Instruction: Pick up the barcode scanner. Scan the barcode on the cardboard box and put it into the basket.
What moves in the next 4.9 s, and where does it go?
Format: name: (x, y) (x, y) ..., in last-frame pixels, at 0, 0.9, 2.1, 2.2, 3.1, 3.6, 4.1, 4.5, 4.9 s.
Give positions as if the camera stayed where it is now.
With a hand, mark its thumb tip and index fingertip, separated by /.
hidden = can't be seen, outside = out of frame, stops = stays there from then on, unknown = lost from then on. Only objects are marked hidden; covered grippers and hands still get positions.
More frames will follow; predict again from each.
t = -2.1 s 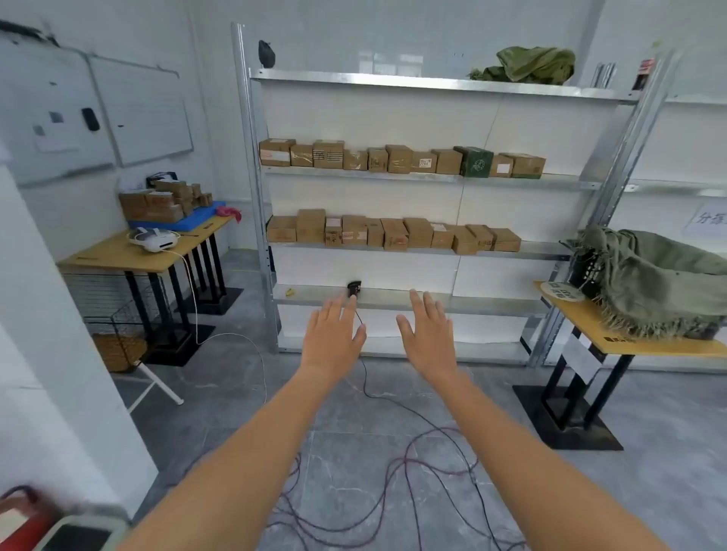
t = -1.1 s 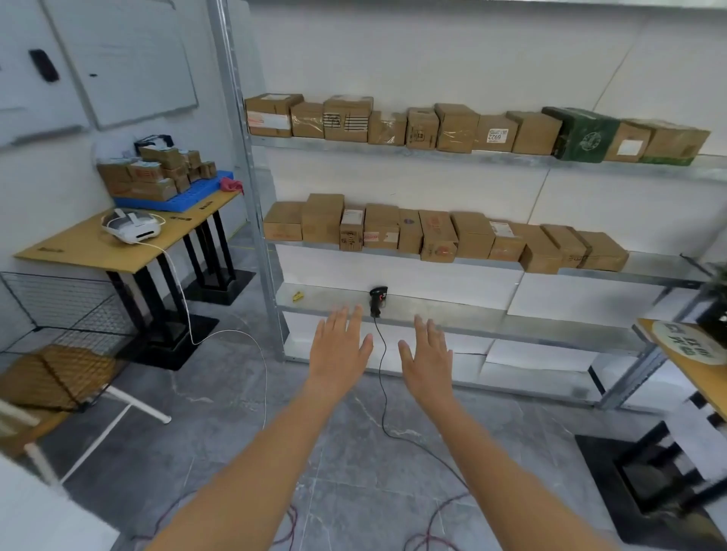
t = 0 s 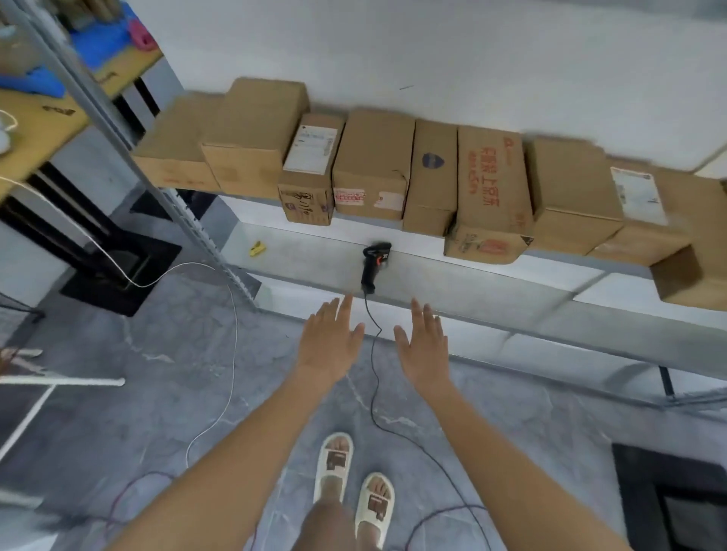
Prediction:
black barcode scanner: (374, 261) (376, 256) (330, 282) (314, 276) (158, 160) (91, 138) (85, 143) (85, 157) (73, 146)
flat cardboard box with label marked 3324: (178, 142) (178, 142) (178, 142) (178, 142) (178, 142) (178, 142) (178, 142) (192, 134) (174, 124)
left hand: (359, 320)/(345, 289) (380, 272)/(368, 253) (334, 290)/(319, 252) (317, 289)/(300, 245) (159, 172)/(118, 114) (97, 148)/(36, 91) (87, 151)/(36, 96) (82, 167)/(42, 119) (76, 158)/(21, 101)
right hand: (399, 324)/(416, 298) (398, 305)/(413, 291) (371, 291)/(388, 265) (362, 285)/(378, 254) (215, 155)/(239, 117) (155, 154)/(161, 115) (167, 192)/(154, 135) (176, 189)/(164, 152) (155, 182)/(156, 139)

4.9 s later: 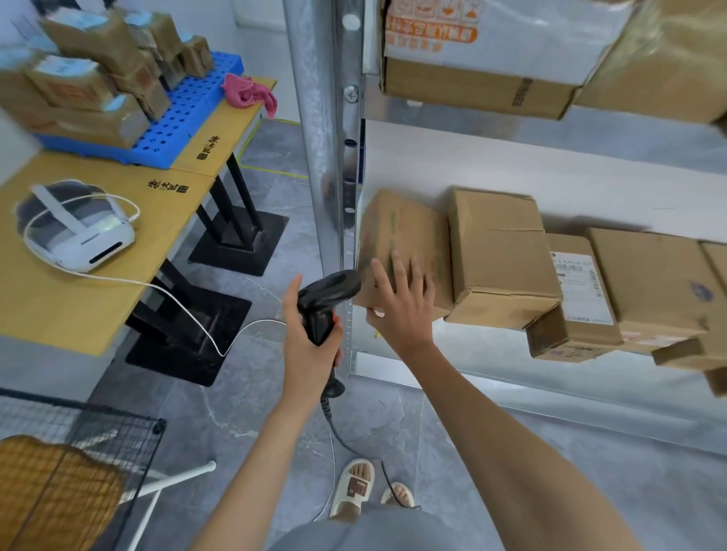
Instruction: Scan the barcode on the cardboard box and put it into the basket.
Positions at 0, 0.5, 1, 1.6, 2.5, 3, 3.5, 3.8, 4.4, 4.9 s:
black barcode scanner: (324, 301) (328, 291) (333, 285) (328, 288) (355, 283) (352, 285) (382, 282) (388, 280) (397, 281) (404, 276)
flat cardboard box with label marked 3324: (403, 252) (423, 251) (424, 250) (414, 286) (444, 299) (454, 297) (489, 284) (489, 283) (496, 274) (500, 273)
left hand: (338, 320)/(305, 273) (346, 308)/(312, 264) (351, 305)/(313, 260) (345, 305)/(305, 261) (374, 303)/(334, 256) (365, 307)/(335, 254) (377, 305)/(381, 249) (378, 302)/(392, 241) (382, 303)/(401, 245) (382, 294)/(416, 247)
right hand: (376, 316)/(381, 269) (384, 303)/(436, 277) (383, 254)/(421, 228) (415, 298)/(445, 264) (449, 332)/(506, 280) (455, 336)/(507, 280) (502, 311)/(541, 240) (503, 309)/(539, 238) (512, 299)/(548, 231) (516, 299)/(552, 230)

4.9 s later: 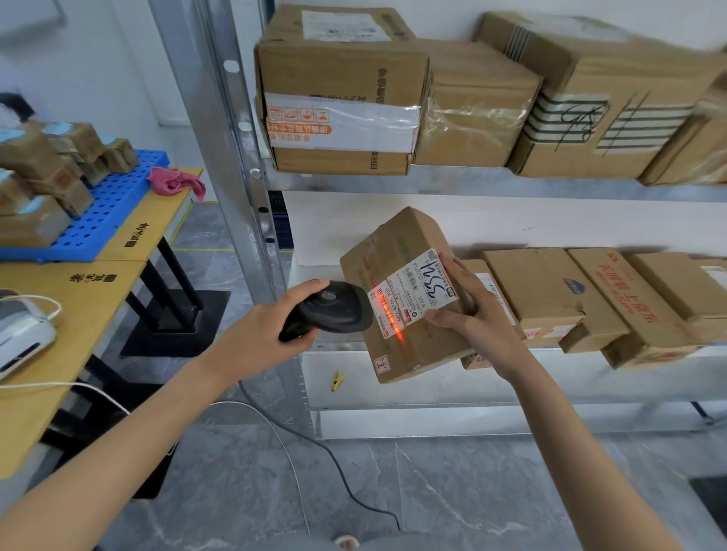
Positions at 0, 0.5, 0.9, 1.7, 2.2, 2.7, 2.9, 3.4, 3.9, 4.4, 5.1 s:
black barcode scanner: (327, 310) (325, 308) (325, 308) (364, 285) (595, 332) outside outside outside outside outside outside
flat cardboard box with label marked 3324: (407, 294) (408, 295) (407, 296) (465, 311) (694, 415) outside outside outside outside outside outside
left hand: (314, 332)/(328, 282) (313, 330)/(330, 279) (311, 330)/(329, 280) (369, 309)/(356, 258) (606, 363)/(592, 302) outside outside outside outside outside outside
right hand: (422, 312)/(434, 253) (424, 312)/(437, 254) (424, 314)/(438, 253) (489, 342)/(520, 286) outside outside outside outside outside outside outside

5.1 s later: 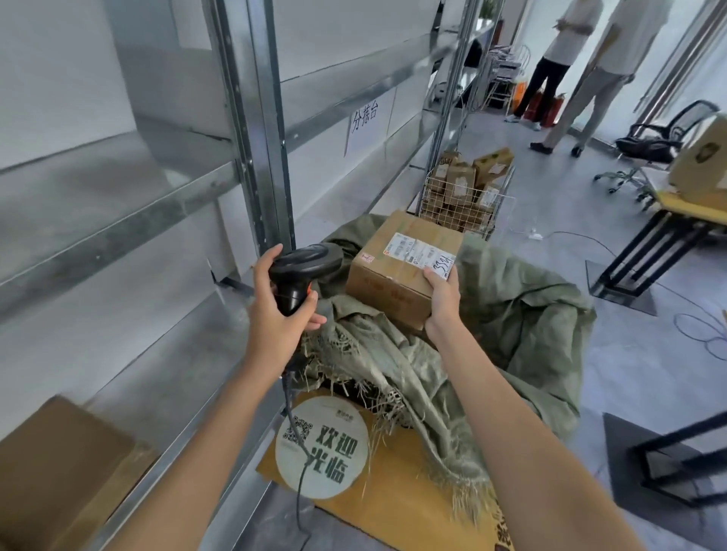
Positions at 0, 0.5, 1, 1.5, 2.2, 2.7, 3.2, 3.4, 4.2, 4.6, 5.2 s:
black barcode scanner: (299, 273) (307, 283) outside hidden hidden hidden hidden hidden hidden hidden hidden
flat cardboard box with label marked 3324: (404, 268) (425, 323) (425, 323) hidden hidden hidden hidden hidden hidden hidden hidden
left hand: (313, 292)/(289, 245) (319, 301)/(296, 254) (93, 549)/outside unknown
right hand: (423, 271)/(438, 260) (398, 267)/(408, 256) (182, 418)/(181, 364) unknown

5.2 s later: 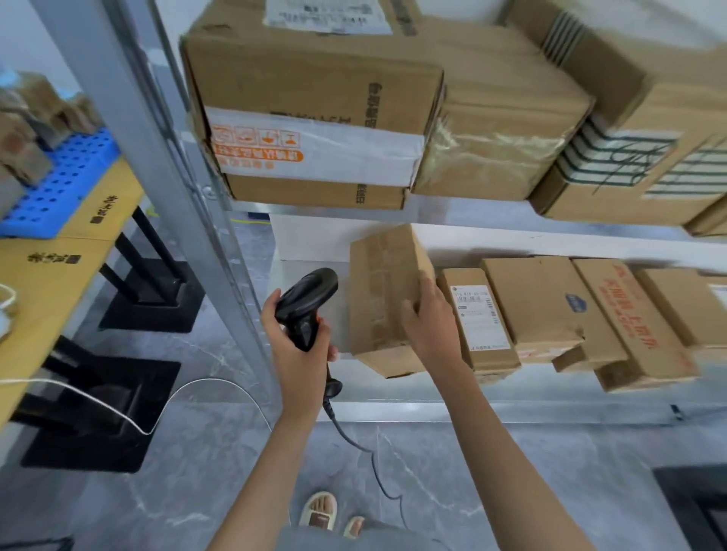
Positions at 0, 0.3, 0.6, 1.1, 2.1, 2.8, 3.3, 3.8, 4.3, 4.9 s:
black barcode scanner: (303, 304) (309, 303) (301, 300) (301, 288) (329, 292) (335, 294) (322, 288) (401, 313) (717, 445) outside
tall cardboard box with white shipping label: (392, 298) (395, 297) (403, 296) (402, 298) (418, 299) (421, 299) (427, 302) (558, 385) outside outside
left hand: (319, 322)/(287, 287) (323, 321)/(291, 286) (317, 314)/(285, 280) (314, 304)/(283, 268) (339, 315)/(316, 270) (341, 320)/(323, 272) (331, 315)/(313, 268) (400, 340)/(401, 297) (689, 464)/outside outside
right hand: (405, 300)/(416, 272) (386, 298)/(401, 265) (358, 309)/(395, 265) (380, 305)/(414, 268) (423, 318)/(466, 273) (425, 313)/(467, 269) (451, 316)/(486, 281) (609, 445)/(647, 415) outside outside

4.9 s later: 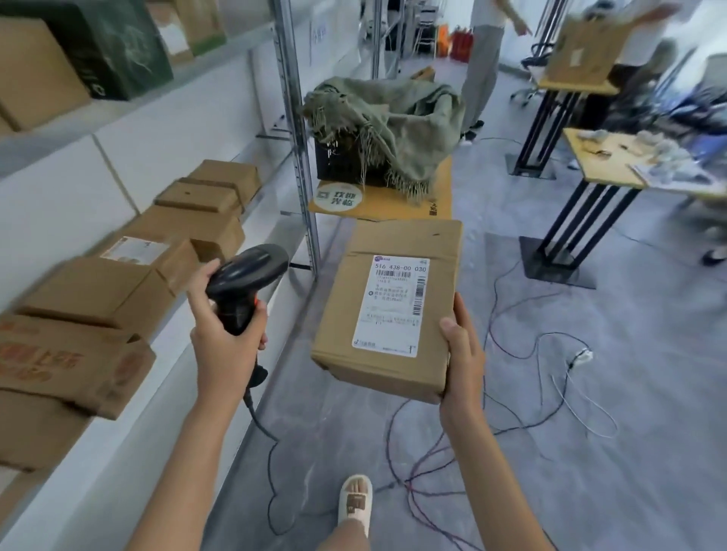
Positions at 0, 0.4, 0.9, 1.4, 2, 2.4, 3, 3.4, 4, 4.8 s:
black barcode scanner: (243, 283) (275, 197) (308, 147) (331, 81) (339, 73) (323, 72) (279, 116) (245, 166) (82, 370) outside
tall cardboard box with white shipping label: (390, 308) (378, 202) (380, 129) (415, 24) (396, 83) (408, 80) (408, 80) hidden hidden hidden
left hand: (256, 304)/(224, 264) (285, 218)/(262, 179) (315, 165)/(303, 131) (337, 97)/(325, 64) (343, 87)/(332, 58) (328, 87)/(317, 56) (286, 132)/(270, 95) (254, 186)/(232, 143) (123, 380)/(24, 357) outside
right hand: (440, 322)/(450, 292) (411, 205)/(425, 197) (404, 132)/(414, 126) (419, 34)/(440, 23) (400, 75)/(412, 72) (359, 69)/(360, 65) (279, 121)/(267, 116) (232, 184)/(217, 188) (74, 411)/(21, 410) outside

